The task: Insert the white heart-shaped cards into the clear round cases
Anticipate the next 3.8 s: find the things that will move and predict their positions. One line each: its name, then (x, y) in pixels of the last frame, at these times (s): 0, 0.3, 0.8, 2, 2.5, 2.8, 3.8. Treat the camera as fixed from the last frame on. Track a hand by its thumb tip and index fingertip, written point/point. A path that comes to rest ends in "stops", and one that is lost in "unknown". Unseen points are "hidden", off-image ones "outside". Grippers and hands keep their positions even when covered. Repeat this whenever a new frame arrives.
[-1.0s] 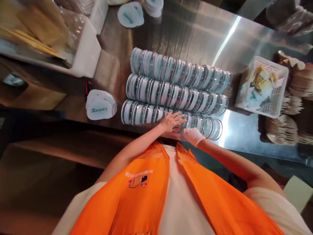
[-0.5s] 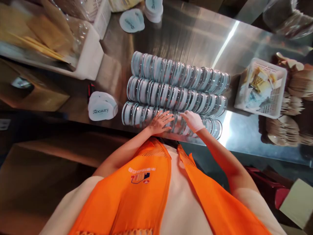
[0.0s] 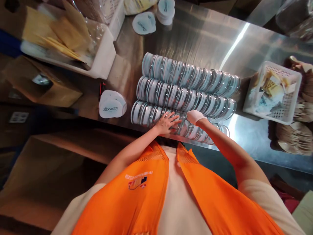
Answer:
left hand: (175, 130)/(181, 121) (176, 131)/(181, 122) (162, 129)/(169, 121) (156, 127)/(163, 121) (154, 126)/(161, 118) (153, 126)/(161, 119) (146, 121)/(153, 112)
right hand: (187, 119)/(189, 118) (179, 137)/(180, 138) (179, 119)/(179, 117) (171, 120)/(170, 117) (172, 115)/(173, 116) (163, 134)/(164, 135) (161, 108)/(161, 108)

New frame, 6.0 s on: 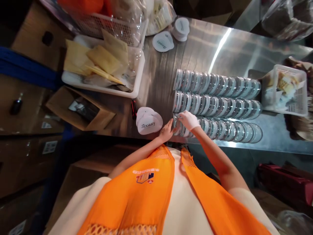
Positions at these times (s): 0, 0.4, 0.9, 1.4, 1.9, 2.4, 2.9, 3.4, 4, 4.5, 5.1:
stack of white heart-shaped cards: (149, 123) (149, 123) (149, 123) (150, 122) (148, 126) (156, 130) (172, 137) (181, 130) (173, 136) (189, 140) (230, 153)
small pile of white heart-shaped cards: hidden hidden hidden hidden (143, 112) (143, 112) (160, 110) (146, 119) (145, 122) stops
left hand: (175, 128)/(173, 118) (175, 128)/(174, 119) (176, 128)/(175, 120) (144, 127)/(140, 128) (139, 128)/(144, 130) (147, 114)/(141, 110) (163, 105)/(163, 101) (147, 134)/(151, 125) (167, 132)/(166, 127) (189, 136)/(188, 131) (232, 146)/(223, 134)
right hand: (180, 120)/(180, 118) (175, 117)/(174, 115) (176, 139)/(174, 140) (155, 116)/(158, 112) (156, 123)/(156, 117) (163, 130)/(163, 126) (181, 137)/(181, 131) (191, 131)/(188, 124) (188, 127)/(183, 123) (199, 129)/(191, 127) (235, 149)/(231, 141)

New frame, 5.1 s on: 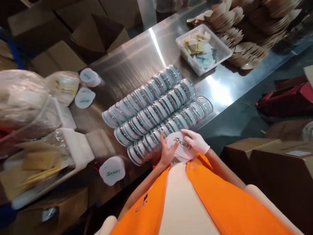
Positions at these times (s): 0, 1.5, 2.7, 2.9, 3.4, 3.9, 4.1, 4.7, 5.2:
stack of white heart-shaped cards: (182, 145) (205, 129) (183, 116) (183, 117) (184, 117) (184, 117) (185, 116) (183, 121) (183, 123)
white heart-shaped card: hidden hidden (218, 103) (216, 102) (207, 109) hidden hidden hidden hidden
white heart-shaped card: hidden hidden hidden hidden hidden hidden hidden (207, 109) (196, 113)
left hand: (175, 141)/(168, 131) (199, 130)/(196, 128) (179, 118)/(174, 118) (180, 119)/(175, 119) (180, 119)/(176, 119) (180, 118)/(176, 119) (182, 118)/(178, 118) (177, 118)/(173, 118) (179, 119)/(176, 119)
right hand: (185, 137)/(180, 131) (214, 121)/(211, 121) (226, 105)/(224, 106) (222, 101)/(222, 103) (208, 110)/(206, 111) (209, 115)/(207, 117) (205, 108)/(202, 107) (215, 108)/(214, 110) (199, 113)/(196, 115)

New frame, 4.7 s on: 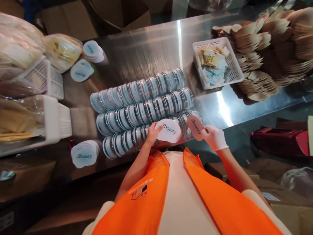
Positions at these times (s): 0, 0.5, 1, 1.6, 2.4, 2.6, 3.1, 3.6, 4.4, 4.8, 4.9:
stack of white heart-shaped cards: (168, 131) (169, 132) (171, 137) (158, 132) (156, 133) (156, 132) (156, 133) (155, 141) (148, 135) stops
white heart-shaped card: (196, 127) (186, 126) hidden hidden hidden hidden hidden hidden hidden hidden hidden
white heart-shaped card: hidden hidden hidden (185, 129) (177, 128) hidden hidden hidden hidden hidden hidden
left hand: (163, 126)/(161, 123) (165, 127)/(163, 125) (169, 130)/(166, 130) (153, 128)/(153, 126) (150, 128)/(150, 127) (150, 129)/(150, 127) (150, 129)/(151, 128) (150, 135)/(151, 133) (139, 132)/(142, 128) stops
right hand: (203, 129)/(202, 130) (188, 127)/(185, 128) (180, 132)/(179, 129) (188, 124)/(189, 128) (180, 130)/(179, 130) (179, 131)/(177, 134) (177, 133)/(177, 132) (169, 138)/(169, 137) (171, 135)/(171, 136) stops

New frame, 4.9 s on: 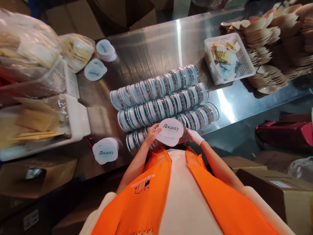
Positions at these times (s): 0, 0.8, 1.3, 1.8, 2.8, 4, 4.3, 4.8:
stack of white heart-shaped cards: (170, 131) (168, 146) (158, 136) (157, 136) (156, 150) (149, 143) (149, 143) (146, 150)
white heart-shaped card: hidden (176, 136) (184, 129) (177, 131) hidden hidden hidden hidden
white heart-shaped card: hidden hidden hidden hidden (178, 130) (171, 134) hidden hidden
left hand: (163, 128)/(162, 125) (165, 138)/(165, 133) (151, 131)/(152, 131) (151, 132)/(152, 131) (152, 144)/(153, 138) (143, 139)/(144, 134) (143, 138)/(144, 135) (141, 147)/(146, 139)
right hand: (187, 129)/(186, 130) (188, 134)/(186, 134) (190, 132)/(189, 132) (179, 133)/(178, 132) (183, 134)/(184, 134) (173, 138)/(171, 140) (171, 139)/(172, 140) (175, 137)/(175, 136)

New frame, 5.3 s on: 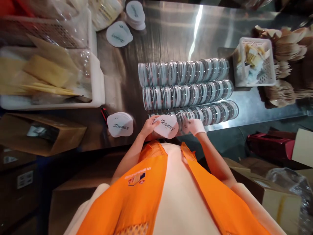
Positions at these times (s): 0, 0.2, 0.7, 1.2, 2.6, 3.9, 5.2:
stack of white heart-shaped cards: (166, 126) (167, 127) (167, 129) (167, 129) (156, 125) (150, 128) (150, 130)
left hand: (162, 121)/(161, 117) (161, 121)/(161, 118) (163, 123)/(162, 121) (163, 123)/(161, 120) (150, 120)/(151, 118) (147, 124)/(149, 120) (147, 124)/(149, 122)
right hand: (189, 124)/(188, 127) (183, 125)/(180, 124) (180, 128)/(180, 128) (181, 125)/(178, 130) (175, 123)/(173, 124) (177, 134)/(178, 134) unknown

